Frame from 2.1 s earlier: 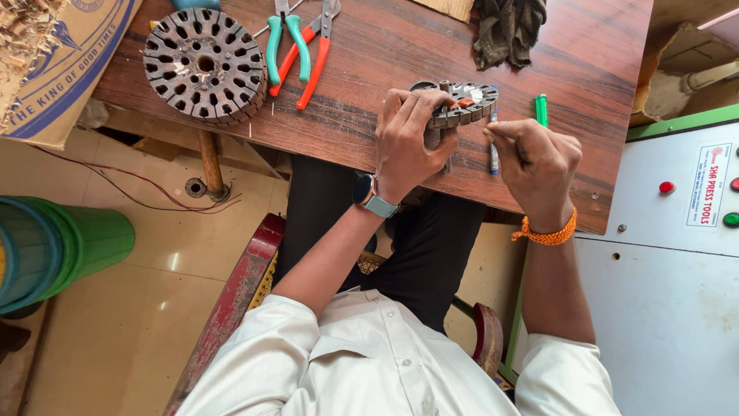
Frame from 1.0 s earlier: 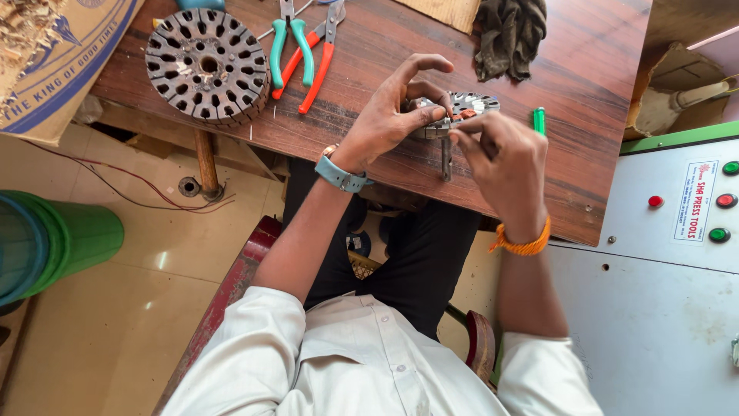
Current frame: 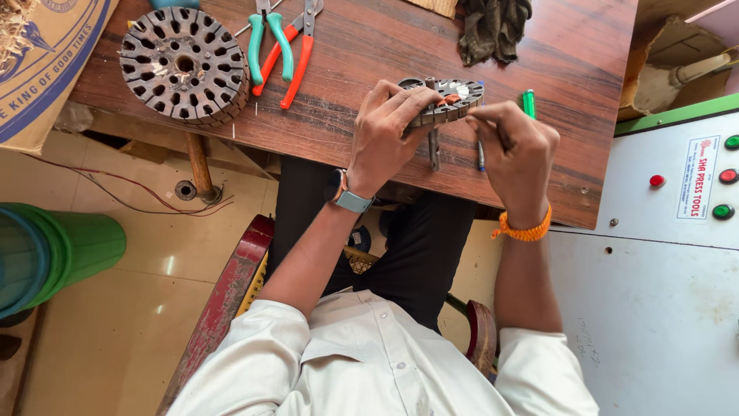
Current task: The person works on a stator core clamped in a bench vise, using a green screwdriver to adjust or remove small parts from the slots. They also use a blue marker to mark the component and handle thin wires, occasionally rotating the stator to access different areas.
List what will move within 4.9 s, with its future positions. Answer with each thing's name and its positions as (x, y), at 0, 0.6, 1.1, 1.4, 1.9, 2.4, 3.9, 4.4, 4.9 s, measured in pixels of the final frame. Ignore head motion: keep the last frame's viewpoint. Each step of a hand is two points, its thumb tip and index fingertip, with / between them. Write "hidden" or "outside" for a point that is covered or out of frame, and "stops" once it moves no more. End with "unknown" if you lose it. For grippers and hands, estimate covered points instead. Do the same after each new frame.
small slotted stator core with copper coils: (440, 102) (407, 82) (407, 77) (415, 85) (412, 60) (390, 52) (402, 39) (392, 51) (392, 59)
thin copper wire: (468, 116) (401, 47) (412, 89) (415, 119) (459, 110) (410, 30) (405, 116) (427, 69) (408, 11)
left hand: (431, 125)/(436, 94) (413, 112)/(402, 64) (403, 81)/(400, 14) (411, 82)/(414, 56) (408, 85)/(407, 52) (389, 80)/(386, 46) (408, 76)/(402, 15) (387, 77)/(385, 41) (393, 87)/(391, 47)
right hand: (474, 114)/(477, 113) (402, 41)/(413, 37) (415, 91)/(425, 89) (417, 123)/(422, 126) (465, 110)/(466, 106) (414, 23)/(415, 26) (409, 116)/(410, 118) (433, 67)/(436, 65) (414, 4)/outside

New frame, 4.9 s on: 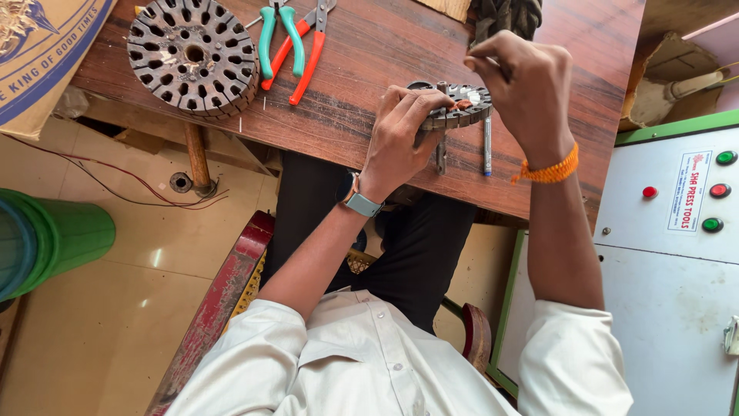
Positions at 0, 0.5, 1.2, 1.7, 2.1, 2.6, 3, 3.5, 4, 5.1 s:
small slotted stator core with copper coils: (446, 106) (448, 101) (451, 106) (449, 120) (447, 130) (443, 120) (444, 124) (446, 126) (446, 128) (441, 136)
thin copper wire: (465, 62) (462, 98) (475, 157) (477, 124) (452, 93) (447, 140) (433, 176) (476, 147) (484, 140) (467, 98)
left hand: (441, 130)/(448, 97) (451, 101)/(450, 41) (451, 129)/(455, 95) (440, 145)/(453, 115) (449, 151)/(448, 114) (440, 125)/(439, 72) (450, 153)/(451, 98) (432, 148)/(443, 119) (437, 146)/(442, 123) (433, 154)/(438, 127)
right hand: (472, 56)/(477, 53) (467, 90)/(475, 93) (486, 156)/(481, 152) (485, 121)/(486, 119) (459, 85)/(458, 90) (454, 142)/(463, 143) (435, 176)/(439, 181) (485, 146)/(482, 149) (488, 137)/(495, 137) (476, 95)/(476, 97)

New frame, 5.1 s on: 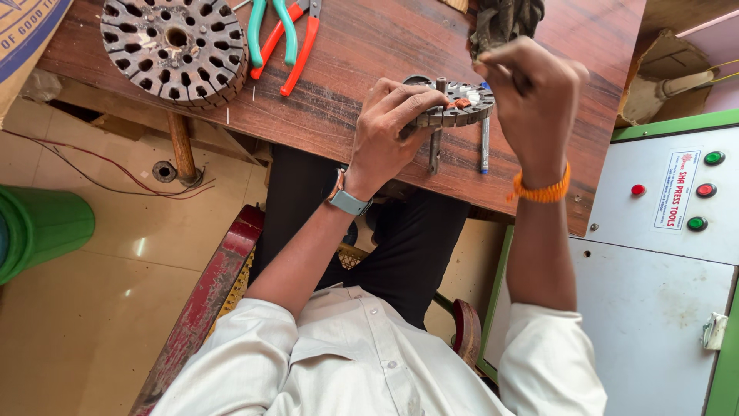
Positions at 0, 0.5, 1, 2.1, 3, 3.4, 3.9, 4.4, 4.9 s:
small slotted stator core with copper coils: (447, 104) (437, 101) (443, 105) (446, 109) (455, 109) (456, 112) (459, 114) (455, 115) (453, 113)
thin copper wire: (476, 62) (445, 72) (444, 144) (471, 112) (463, 126) (453, 147) (447, 162) (502, 148) (483, 79)
left hand: (437, 126)/(445, 94) (431, 89)/(411, 13) (440, 109)/(442, 76) (435, 133)/(446, 103) (452, 114)/(461, 42) (454, 118)/(462, 90) (460, 146)/(458, 91) (443, 133)/(455, 105) (449, 133)/(456, 104)
right hand: (486, 59)/(486, 61) (446, 60)/(454, 60) (447, 148)/(455, 155) (477, 107)/(480, 106) (471, 124)/(477, 121) (453, 146)/(462, 147) (450, 161)/(452, 161) (505, 147)/(511, 146) (489, 72)/(498, 76)

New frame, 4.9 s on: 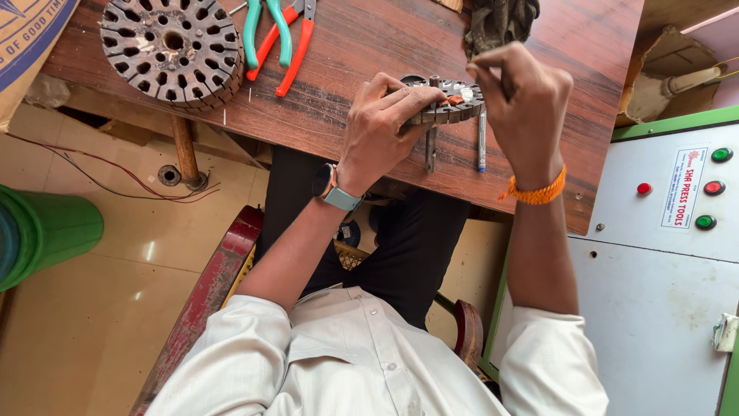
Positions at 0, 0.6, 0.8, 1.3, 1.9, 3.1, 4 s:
thin copper wire: (469, 66) (448, 101) (437, 127) (436, 137) (476, 151) (440, 59) (441, 128)
left hand: (437, 122)/(441, 92) (437, 103)/(438, 31) (434, 107)/(442, 54) (432, 107)/(440, 69) (446, 128)/(447, 95) (439, 113)/(415, 34) (437, 106)/(437, 69)
right hand: (474, 59)/(483, 63) (454, 96)/(463, 97) (442, 127)/(452, 125) (439, 137)/(446, 135) (478, 149)/(481, 148) (440, 54)/(458, 52) (442, 129)/(454, 128)

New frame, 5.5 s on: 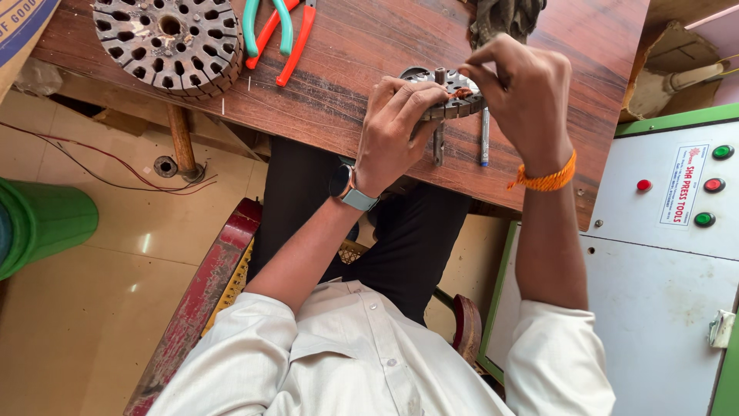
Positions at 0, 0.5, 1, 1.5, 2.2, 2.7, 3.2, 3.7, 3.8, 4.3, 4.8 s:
thin copper wire: (461, 68) (448, 41) (443, 126) (441, 148) (463, 142) (474, 136) (473, 115) (476, 92) (470, 71) (439, 45) (433, 129)
left hand: (437, 120)/(443, 92) (446, 82)/outside (445, 100)/(449, 45) (448, 116)/(452, 79) (438, 112)/(445, 83) (430, 115)/(433, 86) (426, 113)/(420, 93) (426, 113)/(419, 89) (425, 113)/(417, 89) (438, 90)/outside (440, 103)/(445, 69)
right hand: (466, 66)/(480, 65) (453, 36)/(467, 34) (447, 127)/(454, 125) (452, 150)/(449, 148) (477, 141)/(470, 140) (480, 133)/(485, 140) (477, 107)/(489, 114) (482, 83)/(494, 92) (477, 64)/(487, 68) (448, 40)/(455, 39) (438, 130)/(443, 127)

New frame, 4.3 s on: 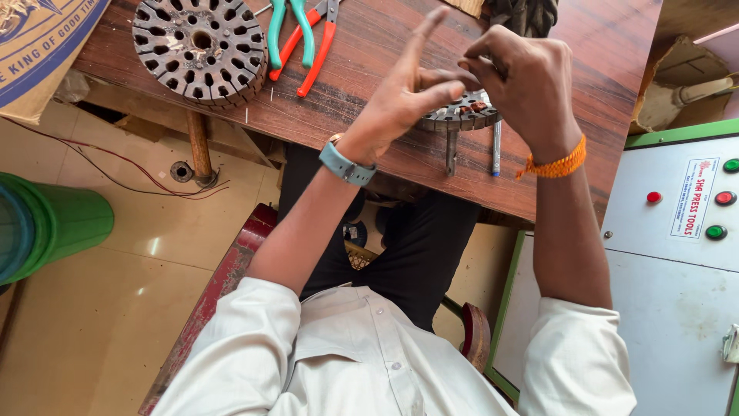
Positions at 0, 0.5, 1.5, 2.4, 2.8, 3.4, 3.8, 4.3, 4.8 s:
thin copper wire: (461, 62) (453, 141) (495, 102) (478, 85) (488, 87) (488, 85) (521, 97) (470, 76) (456, 81)
left hand: (459, 104)/(438, 14) (461, 117)/(467, 85) (461, 145)/(461, 110) (440, 168)/(454, 149) (478, 146)/(468, 102) (467, 136)/(469, 106) stops
right hand: (469, 58)/(476, 57) (459, 142)/(464, 139) (499, 96)/(507, 97) (478, 81)/(491, 78) (492, 82)/(501, 82) (493, 79)/(502, 82) (524, 92)/(538, 91) (478, 74)/(482, 70) (465, 77)/(471, 72)

